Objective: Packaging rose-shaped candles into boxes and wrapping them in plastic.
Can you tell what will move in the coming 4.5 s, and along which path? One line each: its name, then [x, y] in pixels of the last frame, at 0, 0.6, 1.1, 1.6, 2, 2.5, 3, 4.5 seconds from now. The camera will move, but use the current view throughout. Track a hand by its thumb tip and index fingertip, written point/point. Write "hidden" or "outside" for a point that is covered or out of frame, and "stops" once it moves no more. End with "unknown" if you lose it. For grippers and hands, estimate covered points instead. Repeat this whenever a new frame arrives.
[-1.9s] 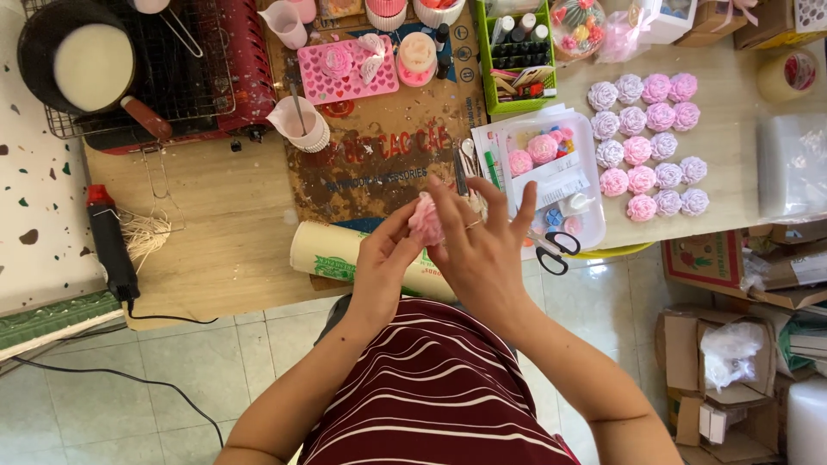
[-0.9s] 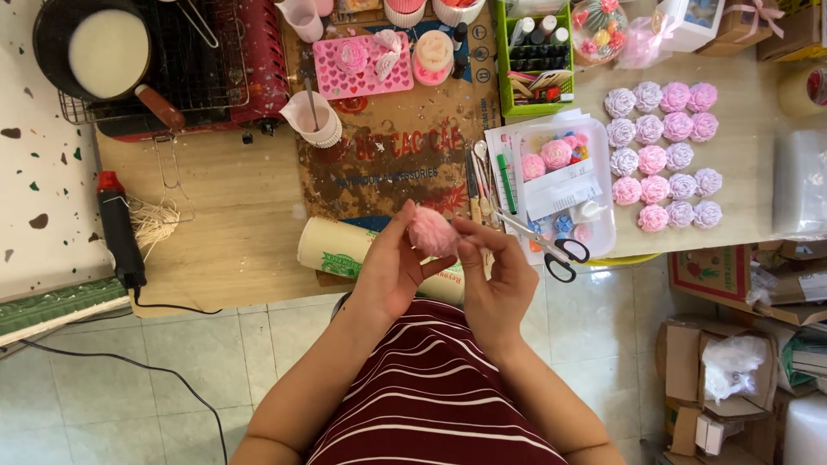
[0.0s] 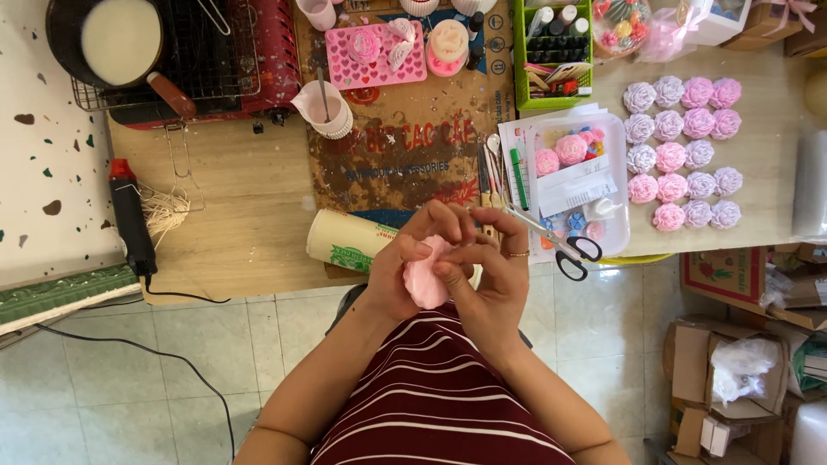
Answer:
pink rose candle: [428, 273] [416, 266] [422, 272] [429, 291] [438, 299] [437, 287] [434, 302] [472, 233]
left hand: [421, 249]/[438, 246] [402, 225]/[403, 254] [416, 228]/[412, 259] [432, 245]/[426, 272] [456, 259]/[459, 268] [439, 230]/[436, 264] [441, 239]/[432, 272] [454, 223]/[470, 214]
right hand: [439, 261]/[451, 255] [477, 272]/[492, 242] [446, 303]/[460, 285] [464, 287]/[474, 290] [454, 272]/[464, 275] [485, 297]/[498, 281] [448, 314]/[450, 306] [493, 242]/[494, 226]

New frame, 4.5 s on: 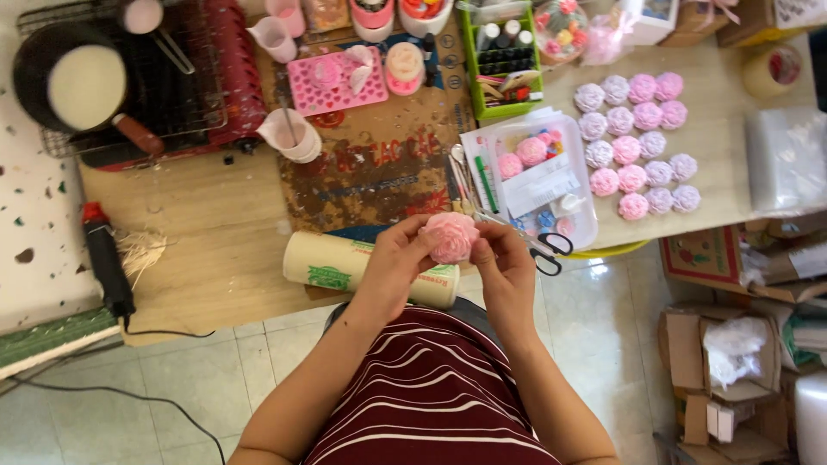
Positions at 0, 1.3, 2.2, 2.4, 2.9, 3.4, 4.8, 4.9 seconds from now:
pink rose candle: [450, 236] [596, 225] [603, 218] stops
roll of plastic wrap: [371, 269] [371, 269] [368, 257] [366, 258] [358, 259] [368, 260] [369, 242] [369, 242]
left hand: [434, 230]/[448, 221] [283, 229]/[292, 223] [309, 234]/[303, 235] [308, 230]/[302, 233] [361, 238]/[351, 213] [381, 230]/[379, 229] [378, 207]/[377, 211] [377, 209]/[376, 213]
right hand: [473, 245]/[473, 230] [596, 224]/[622, 235] [422, 250]/[426, 231] [380, 250]/[377, 236] [382, 230]/[381, 225] [407, 240]/[405, 233] [626, 216]/[646, 231] [625, 209]/[646, 224]

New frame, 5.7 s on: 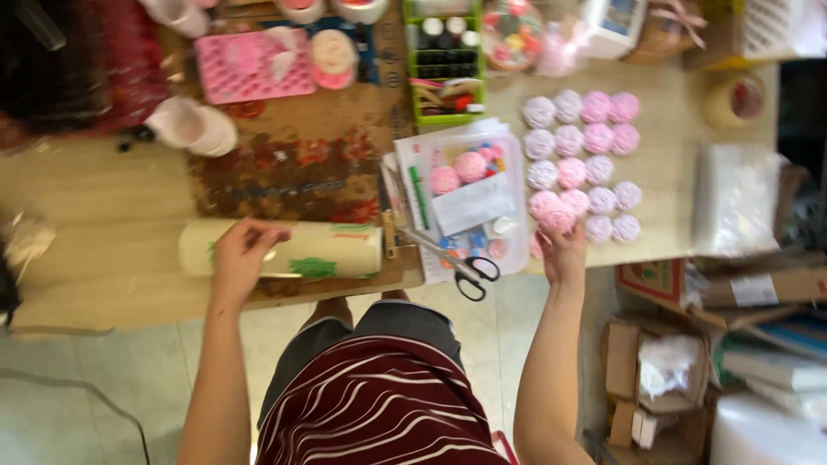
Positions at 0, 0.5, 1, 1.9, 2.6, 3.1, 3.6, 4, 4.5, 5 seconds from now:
pink rose candle: [557, 220] [288, 201] [241, 266] [236, 267] [250, 259] [258, 253] [281, 242] [285, 241] [285, 248] [281, 249]
black-handled scissors: [452, 261] [452, 261] [452, 261] [452, 261] [452, 261] [452, 261] [445, 268] [443, 269] [435, 286] [435, 286]
left hand: [274, 231]/[276, 232] [272, 242]/[269, 239] [271, 240]/[268, 237] [308, 219]/[310, 218] [293, 249]/[289, 230] [303, 249]/[298, 231] [309, 235]/[309, 222] [307, 226]/[310, 218] [308, 236]/[310, 224] [306, 236]/[310, 225]
right hand: [546, 225]/[563, 208] [324, 177]/[318, 170] [286, 211]/[279, 226] [301, 275]/[278, 226] [308, 267]/[297, 235] [306, 265]/[304, 237] [462, 273]/[469, 265] [473, 281]/[479, 265] [344, 227]/[341, 220] [341, 232]/[340, 224]

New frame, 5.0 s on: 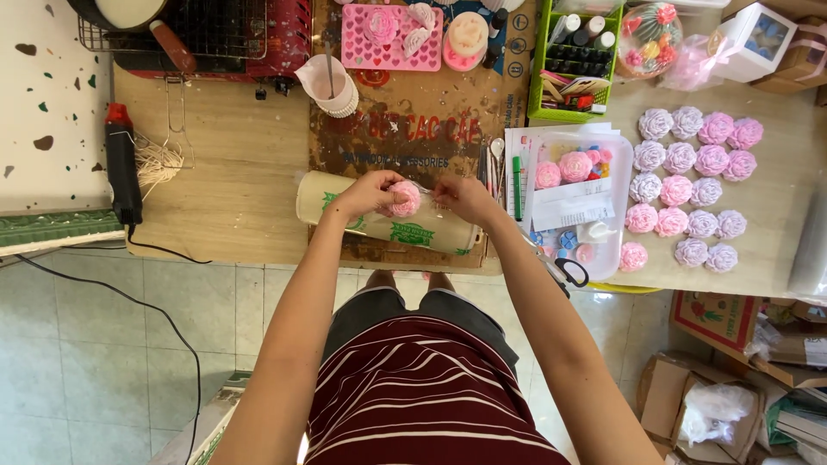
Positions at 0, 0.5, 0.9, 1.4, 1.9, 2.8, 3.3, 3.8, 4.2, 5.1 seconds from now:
pink rose candle: [404, 199] [406, 207] [407, 210] [411, 205] [421, 187] [417, 183] [419, 178] [419, 181] [418, 178] [427, 129]
black-handled scissors: [548, 262] [548, 262] [548, 262] [548, 262] [547, 258] [470, 238] [486, 233] [468, 223] [460, 231] [417, 227]
left hand: [407, 198]/[409, 189] [408, 210]/[412, 202] [405, 217]/[411, 205] [411, 210]/[416, 197] [420, 186]/[425, 176] [415, 180]/[423, 173] [419, 181]/[427, 167] [414, 183]/[426, 169] [410, 179]/[424, 163] [414, 126]/[425, 119]
right hand: [438, 200]/[438, 192] [440, 211]/[438, 206] [436, 209]/[434, 208] [446, 209]/[443, 204] [559, 291]/[572, 274] [495, 237]/[449, 264] [497, 262]/[517, 238] [491, 246]/[503, 222] [479, 252]/[492, 230] [431, 248]/[449, 237]

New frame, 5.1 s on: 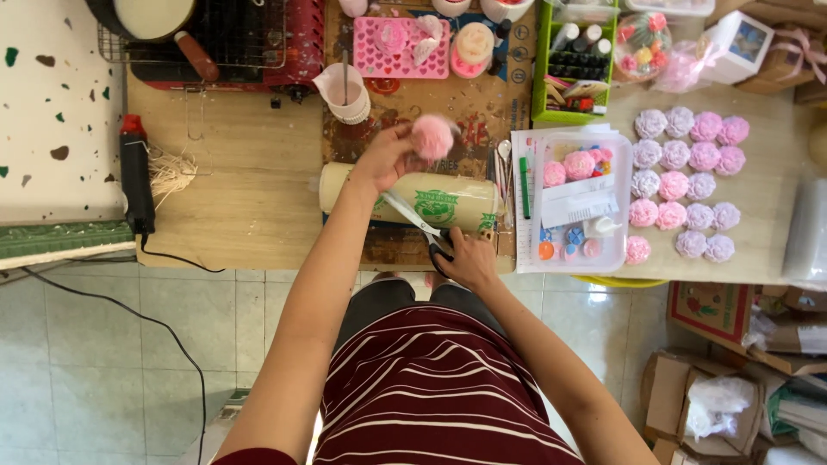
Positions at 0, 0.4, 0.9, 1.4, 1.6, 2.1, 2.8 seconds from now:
pink rose candle: [432, 137] [446, 123] [506, 176] [503, 195] [492, 197] [476, 211] [487, 240]
black-handled scissors: [426, 230] [531, 236] [569, 245] [600, 257] stops
left hand: [420, 134]/[429, 128] [428, 119]/[433, 115] [486, 168]/[498, 163] [478, 180]/[495, 171] [469, 176]/[488, 173] [460, 170]/[469, 186] [489, 197]/[497, 195]
right hand: [437, 253]/[453, 241] [519, 248]/[542, 237] [559, 271]/[584, 264] [533, 217]/[529, 209] [523, 210]/[520, 212] [521, 209]/[520, 212] [489, 237]/[499, 222]

